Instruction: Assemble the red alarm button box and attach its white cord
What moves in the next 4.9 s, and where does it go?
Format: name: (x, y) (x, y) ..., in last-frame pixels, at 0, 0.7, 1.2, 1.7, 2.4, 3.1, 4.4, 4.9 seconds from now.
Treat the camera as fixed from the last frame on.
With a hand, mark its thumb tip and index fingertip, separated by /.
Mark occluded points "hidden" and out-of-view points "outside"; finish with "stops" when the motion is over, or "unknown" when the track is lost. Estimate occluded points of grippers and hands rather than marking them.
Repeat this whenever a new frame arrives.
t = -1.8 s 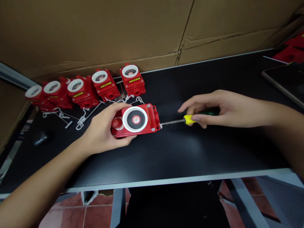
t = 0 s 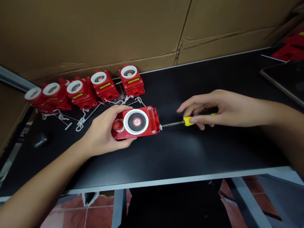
red alarm button box: (136, 124) (136, 123) (134, 121) (134, 118) (124, 105) (114, 99) (140, 143) (140, 143)
green and yellow screwdriver: (189, 120) (189, 121) (189, 120) (194, 112) (190, 98) stops
white cord: (161, 127) (160, 127) (158, 125) (160, 121) (150, 106) (158, 83) (173, 114) (174, 115)
metal T-handle key with cord: (134, 103) (134, 103) (134, 103) hidden hidden hidden (125, 107) (126, 113)
left hand: (134, 136)/(134, 111) (134, 136)/(133, 111) (132, 134)/(130, 110) (131, 133)/(125, 107) (127, 121)/(115, 98) (118, 115)/(103, 92) (115, 115)/(116, 113) (108, 123)/(114, 119)
right hand: (189, 124)/(176, 116) (189, 127)/(177, 117) (191, 123)/(179, 118) (199, 119)/(189, 110) (193, 103)/(187, 97) (178, 70)/(179, 84) (167, 89)/(166, 84) (166, 93)/(165, 88)

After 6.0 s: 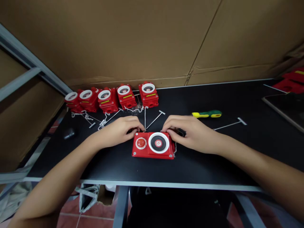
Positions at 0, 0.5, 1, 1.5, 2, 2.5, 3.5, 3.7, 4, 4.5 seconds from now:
white cord: (176, 146) (177, 137) (177, 137) (176, 138) (181, 132) (175, 131) (176, 130) (176, 129) (176, 129) (177, 134)
metal T-handle key: (228, 125) (225, 127) (224, 131) (224, 135) (192, 109) (183, 111) (184, 116) (184, 116) (183, 116) (191, 118)
left hand: (135, 130)/(143, 133) (136, 117)/(138, 120) (156, 120)/(158, 123) (170, 133)/(171, 136) (178, 114)/(170, 116) (175, 112)/(170, 114) (174, 115)/(166, 116) (174, 116)/(167, 116) (175, 117)/(172, 112) (178, 120)/(172, 123)
right hand: (168, 133)/(163, 135) (216, 130)/(210, 129) unknown

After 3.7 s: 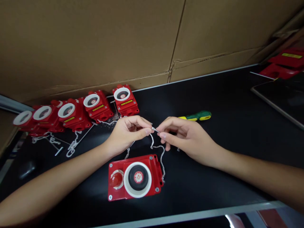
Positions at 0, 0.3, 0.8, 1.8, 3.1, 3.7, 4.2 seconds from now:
white cord: (160, 147) (160, 147) (162, 151) (163, 151) (163, 151) (163, 153) (163, 159)
metal T-handle key: (164, 137) (163, 135) (174, 136) hidden (159, 136) (158, 142) hidden
left hand: (154, 133)/(148, 132) (156, 134)/(152, 126) (160, 136)/(154, 138) (160, 137)/(154, 142) (151, 137)/(154, 135) (150, 140)/(152, 144) (146, 142)/(149, 147)
right hand: (157, 135)/(156, 135) (159, 135)/(157, 136) (163, 137)/(161, 137) (167, 139)/(161, 137) (165, 138)/(158, 135) (166, 142)/(160, 142) (165, 148)/(161, 148)

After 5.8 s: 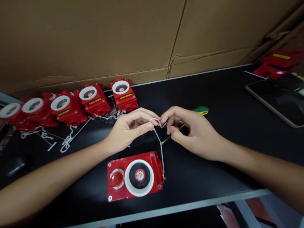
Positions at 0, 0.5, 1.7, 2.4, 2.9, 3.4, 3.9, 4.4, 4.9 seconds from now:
red alarm button box: (135, 176) (135, 176) (135, 176) (133, 165) (135, 170) (136, 177) stops
white cord: (161, 142) (159, 142) (160, 140) (154, 134) (158, 139) (160, 145) (158, 144) stops
metal T-handle key: (169, 137) (167, 138) (172, 133) (163, 132) (181, 125) (170, 141) (167, 143) stops
left hand: (158, 128)/(157, 128) (163, 131)/(157, 132) (160, 140)/(160, 142) (158, 126)/(156, 127) (162, 135)/(161, 138) (163, 144)/(161, 145) (162, 138)/(159, 139) (162, 136)/(157, 137) (162, 135)/(158, 136)
right hand: (169, 131)/(161, 127) (161, 130)/(154, 121) (167, 115)/(165, 116) (170, 129)/(177, 136) (170, 150)/(171, 156) (163, 133)/(168, 135) (162, 135)/(167, 132) (160, 132)/(160, 133) (161, 133)/(158, 134)

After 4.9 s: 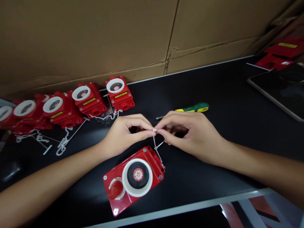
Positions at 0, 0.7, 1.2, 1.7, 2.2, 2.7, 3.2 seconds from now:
right hand: (158, 133)/(156, 133) (156, 133)/(157, 134) (156, 137)/(157, 136) (158, 139)/(160, 138) (158, 133)/(161, 131) (160, 133)/(162, 134) (163, 132)/(165, 132)

